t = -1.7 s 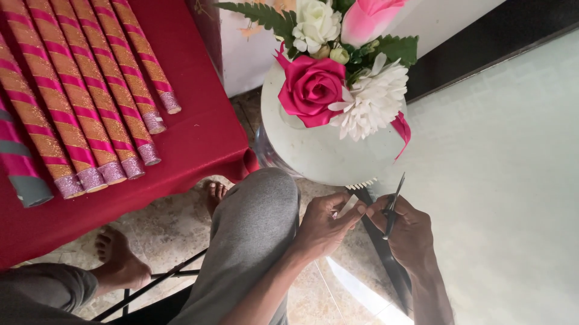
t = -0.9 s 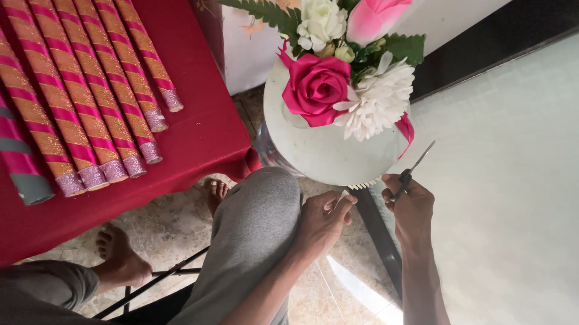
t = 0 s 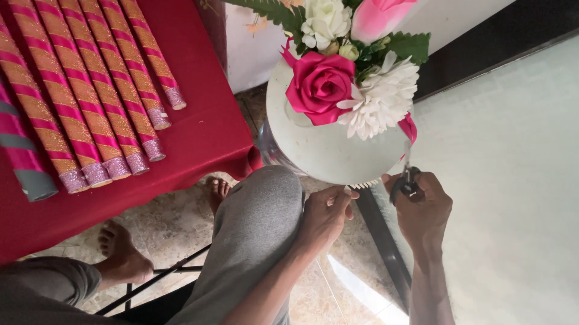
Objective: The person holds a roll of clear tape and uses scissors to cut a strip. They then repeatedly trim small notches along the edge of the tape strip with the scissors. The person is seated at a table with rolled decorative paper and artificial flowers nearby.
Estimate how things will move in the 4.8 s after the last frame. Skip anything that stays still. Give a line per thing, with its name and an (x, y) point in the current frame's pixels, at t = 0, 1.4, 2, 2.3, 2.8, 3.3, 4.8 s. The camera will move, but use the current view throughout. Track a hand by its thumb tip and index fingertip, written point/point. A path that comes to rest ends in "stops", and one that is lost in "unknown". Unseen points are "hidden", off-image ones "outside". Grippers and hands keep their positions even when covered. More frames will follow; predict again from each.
black-handled scissors: (408, 173) (354, 167) (390, 221) (381, 217) (379, 213) (379, 212) (356, 172)
right hand: (384, 177)/(394, 185) (359, 183)/(364, 179) (379, 232)/(422, 231) (372, 228)/(405, 236) (370, 226)/(396, 240) (369, 225)/(397, 240) (355, 188)/(374, 192)

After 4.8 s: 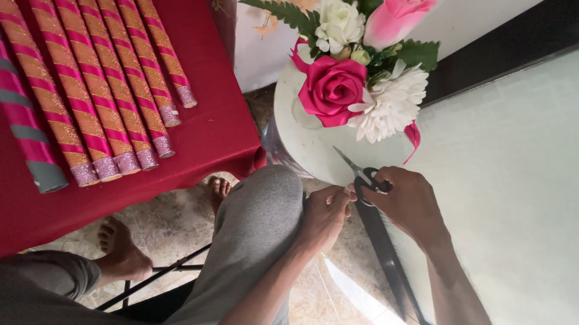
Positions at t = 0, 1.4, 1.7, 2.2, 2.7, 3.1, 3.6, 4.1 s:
black-handled scissors: (360, 174) (381, 220) (379, 218) (377, 215) (376, 215) (389, 220) (384, 225) (368, 179)
right hand: (359, 190)/(377, 194) (374, 235)/(396, 246) (369, 233)/(394, 246) (366, 228)/(392, 241) (367, 227)/(395, 241) (381, 233)/(426, 234) (371, 240)/(404, 246) (361, 200)/(378, 197)

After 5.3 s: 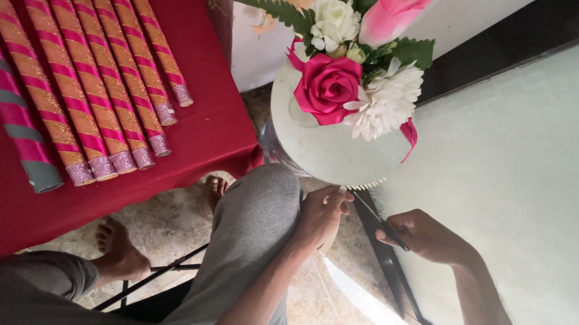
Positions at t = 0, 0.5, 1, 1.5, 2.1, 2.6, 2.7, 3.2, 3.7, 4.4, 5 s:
black-handled scissors: (382, 222) (372, 214) (372, 212) (373, 215) (380, 208) (358, 174) (353, 173) (343, 168) (342, 166) (377, 219) (368, 214)
roll of tape: (327, 239) (327, 240) (327, 239) (323, 244) (322, 240) (320, 234) (319, 234) (320, 233) (328, 224) stops
left hand: (342, 192)/(354, 203) (341, 196)/(354, 198) (341, 196)/(354, 198) (343, 202)/(354, 207) (337, 195)/(350, 203) (335, 191)/(349, 195) (336, 191)/(349, 195) (335, 188)/(347, 194) (334, 193)/(338, 198) (336, 185)/(344, 204) (334, 196)/(349, 201)
right hand: (372, 231)/(411, 233) (362, 227)/(384, 240) (361, 225)/(388, 239) (368, 233)/(393, 242) (373, 223)/(405, 224) (354, 190)/(372, 192) (350, 188)/(370, 189) (342, 185)/(362, 181) (340, 182)/(361, 180) (368, 230)/(406, 229) (357, 226)/(377, 239)

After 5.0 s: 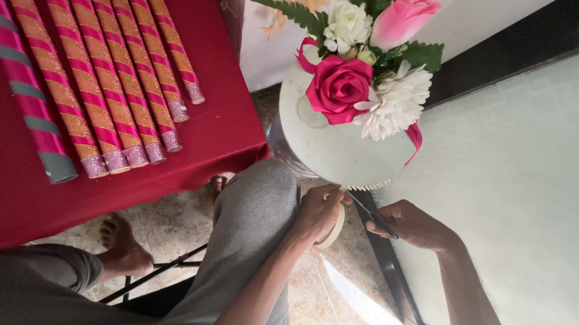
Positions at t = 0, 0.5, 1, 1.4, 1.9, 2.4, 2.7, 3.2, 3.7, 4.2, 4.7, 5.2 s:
black-handled scissors: (373, 216) (371, 214) (372, 214) (373, 219) (392, 212) (365, 170) (350, 167) (348, 167) (347, 167) (345, 167) (344, 164) (344, 162)
left hand: (340, 197)/(354, 203) (339, 197)/(354, 203) (340, 198)/(354, 204) (340, 203)/(352, 211) (338, 195)/(349, 207) (336, 190)/(347, 198) (337, 191)/(347, 201) (338, 194)/(345, 201) (338, 190)/(346, 193) (338, 190)/(347, 195) (340, 185)/(347, 191) (337, 190)/(339, 205)
right hand: (362, 228)/(381, 242) (360, 225)/(382, 238) (361, 224)/(385, 239) (366, 233)/(387, 244) (381, 225)/(419, 226) (362, 192)/(375, 191) (346, 186)/(365, 184) (345, 183)/(366, 182) (344, 183)/(364, 185) (343, 185)/(363, 184) (342, 182)/(360, 178) (343, 180)/(361, 177)

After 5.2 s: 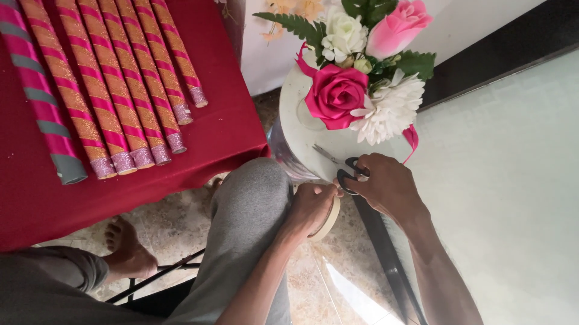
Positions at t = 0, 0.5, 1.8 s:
black-handled scissors: (343, 165) (358, 188) (365, 211)
right hand: (342, 182)/(360, 179) (354, 205)/(364, 209) (355, 222)/(377, 235)

